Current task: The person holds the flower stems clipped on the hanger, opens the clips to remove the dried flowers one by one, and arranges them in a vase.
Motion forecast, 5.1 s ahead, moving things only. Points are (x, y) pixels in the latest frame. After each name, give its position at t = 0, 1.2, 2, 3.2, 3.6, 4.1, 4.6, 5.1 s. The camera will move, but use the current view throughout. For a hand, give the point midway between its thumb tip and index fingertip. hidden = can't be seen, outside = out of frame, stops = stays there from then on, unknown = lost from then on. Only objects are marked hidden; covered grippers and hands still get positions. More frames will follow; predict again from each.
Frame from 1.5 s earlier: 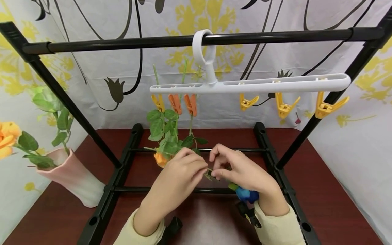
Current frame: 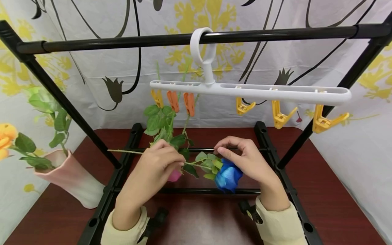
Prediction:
dark blue rose: (211, 170) (147, 120) (64, 101) (71, 114) (70, 116) stops
pink rose: (182, 144) (188, 157) (203, 156) (209, 155) (205, 155) (206, 157) stops
left hand: (189, 164) (117, 130) (67, 126) (71, 142) (72, 144) (77, 140) (144, 128) (186, 120)
right hand: (221, 149) (190, 129) (197, 131) (205, 132) stops

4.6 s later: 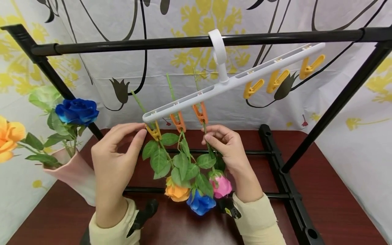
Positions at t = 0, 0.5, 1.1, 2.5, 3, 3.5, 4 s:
pink rose: (211, 158) (209, 159) (211, 158) (239, 155) (247, 164) (225, 167) (221, 161)
white hanger with clips: (230, 83) (230, 83) (232, 83) (241, 88) (233, 85) stops
left hand: (150, 129) (191, 121) (208, 111) (205, 106) (185, 115) (189, 143) (212, 164)
right hand: (208, 134) (206, 135) (208, 132) (235, 140) (238, 157) (219, 164) (212, 164)

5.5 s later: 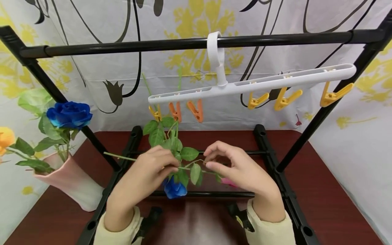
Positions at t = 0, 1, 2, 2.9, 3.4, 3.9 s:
pink rose: (197, 171) (144, 140) (84, 106) (44, 89) (10, 88) (27, 102)
left hand: (183, 169) (110, 148) (78, 132) (61, 122) (46, 126) (57, 136)
right hand: (208, 160) (188, 122) (182, 127) (185, 128) stops

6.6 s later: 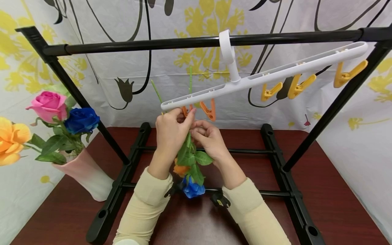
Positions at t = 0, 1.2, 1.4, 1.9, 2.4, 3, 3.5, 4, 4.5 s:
lighter blue rose: (192, 158) (226, 162) (239, 157) (236, 168) (227, 165) (229, 167) (225, 167) (211, 164) (192, 154)
white hanger with clips: (246, 82) (244, 85) (243, 85) (232, 85) stops
left hand: (196, 116) (191, 113) (190, 114) (185, 130) (215, 160) (215, 170) (212, 173) (198, 172) (171, 165)
right hand: (193, 129) (224, 138) (229, 144) (226, 162) (217, 165) (217, 160) (214, 160) (221, 159) (241, 132)

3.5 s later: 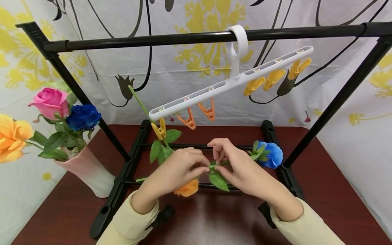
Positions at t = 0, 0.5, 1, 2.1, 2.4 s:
lighter blue rose: (227, 164) (213, 161) (194, 151) (139, 94) (120, 85)
small orange rose: (167, 148) (167, 148) (167, 148) (164, 133) (172, 134)
left hand: (213, 170) (200, 169) (173, 162) (113, 124) (98, 119)
right hand: (215, 157) (223, 156) (243, 129) (171, 118) (173, 121)

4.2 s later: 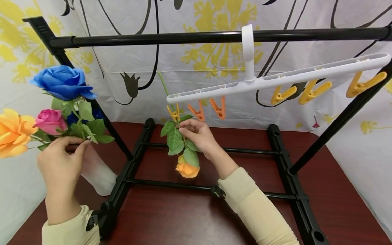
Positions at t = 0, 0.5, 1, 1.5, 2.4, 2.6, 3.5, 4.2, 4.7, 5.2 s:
small orange rose: (182, 140) (183, 141) (181, 145) (178, 148) (179, 149) (179, 149) (187, 146) (204, 152) (201, 162) (197, 169)
white hanger with clips: (260, 82) (260, 82) (260, 82) (257, 82) (256, 82) (256, 82) (250, 82) (232, 87) stops
left hand: (88, 140) (94, 144) (148, 130) (177, 120) (175, 118) (176, 118) (173, 115) (174, 125) (200, 180) (196, 168)
right hand: (182, 129) (183, 130) (181, 133) (178, 135) (178, 134) (178, 134) (187, 137) (205, 151) (203, 155) (199, 149)

